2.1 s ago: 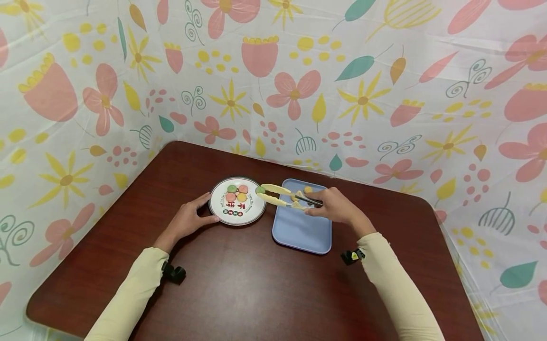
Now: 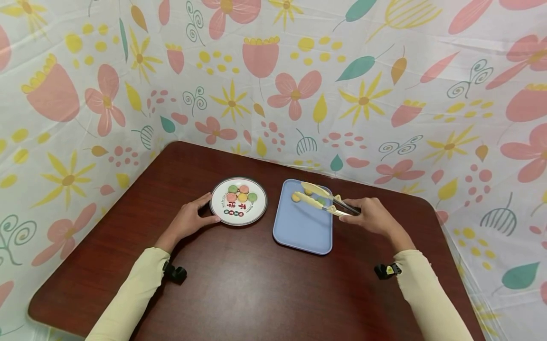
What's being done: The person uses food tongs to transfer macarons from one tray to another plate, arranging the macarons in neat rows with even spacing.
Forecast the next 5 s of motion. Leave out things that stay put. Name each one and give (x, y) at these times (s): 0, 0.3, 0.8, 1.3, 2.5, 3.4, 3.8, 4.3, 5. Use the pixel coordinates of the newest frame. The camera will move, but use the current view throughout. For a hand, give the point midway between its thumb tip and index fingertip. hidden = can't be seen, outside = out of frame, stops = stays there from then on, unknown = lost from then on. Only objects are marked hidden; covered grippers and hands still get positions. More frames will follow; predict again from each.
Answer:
yellow-tipped food tongs: (332, 203) (330, 206) (328, 208) (327, 209) (306, 191) (271, 203) (266, 208) (266, 208) (300, 196)
yellow macaron: (296, 197) (296, 197) (296, 197) (297, 196) (271, 181) (235, 199) (232, 204) stops
right hand: (349, 210) (346, 215) (344, 216) (343, 216) (324, 197) (288, 208) (284, 212) (283, 212) (317, 202)

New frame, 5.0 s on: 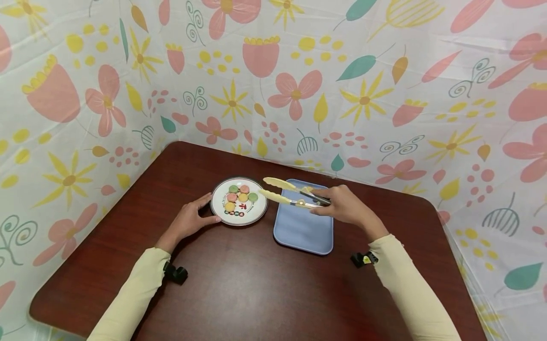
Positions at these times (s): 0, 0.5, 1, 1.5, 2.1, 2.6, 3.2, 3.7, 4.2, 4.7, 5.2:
yellow-tipped food tongs: (301, 196) (328, 197) (349, 207) (354, 212) (353, 213) (353, 213) (353, 213) (353, 203) (331, 198) (303, 197) (281, 204)
green macaron: (322, 202) (322, 202) (322, 202) (322, 202) (322, 202) (322, 202) (322, 201) (317, 189) (295, 186) (265, 189) (245, 198)
right hand: (318, 202) (345, 203) (367, 216) (372, 220) (371, 221) (371, 221) (371, 220) (370, 210) (347, 204) (321, 203) (299, 209)

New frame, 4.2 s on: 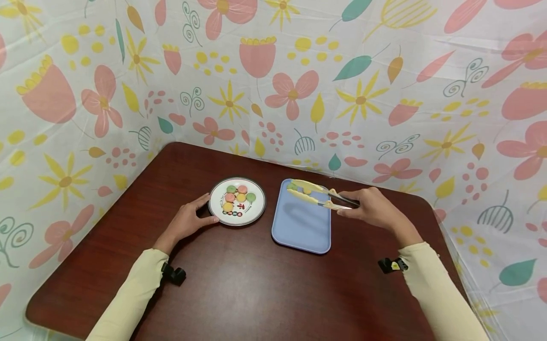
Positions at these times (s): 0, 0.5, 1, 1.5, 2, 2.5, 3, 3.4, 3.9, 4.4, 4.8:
yellow-tipped food tongs: (328, 197) (300, 197) (278, 203) (273, 209) (277, 206) (311, 189) (336, 192) (341, 197) (339, 201) stops
green macaron: (292, 186) (263, 189) (243, 198) (241, 206) stops
right hand: (344, 203) (318, 203) (297, 209) (291, 214) (295, 211) (328, 196) (353, 199) (358, 205) (356, 208) stops

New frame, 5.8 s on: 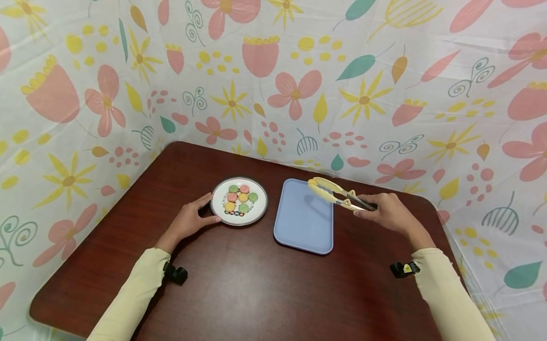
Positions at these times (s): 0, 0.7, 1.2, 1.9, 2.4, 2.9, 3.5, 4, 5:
yellow-tipped food tongs: (347, 197) (327, 201) (304, 208) (290, 212) (291, 210) (311, 207) (350, 212) (383, 218) (393, 226)
yellow macaron: (312, 183) (290, 188) (267, 199) (256, 205) stops
right hand: (363, 206) (344, 208) (322, 214) (308, 217) (309, 215) (328, 214) (364, 224) (393, 230) (404, 243)

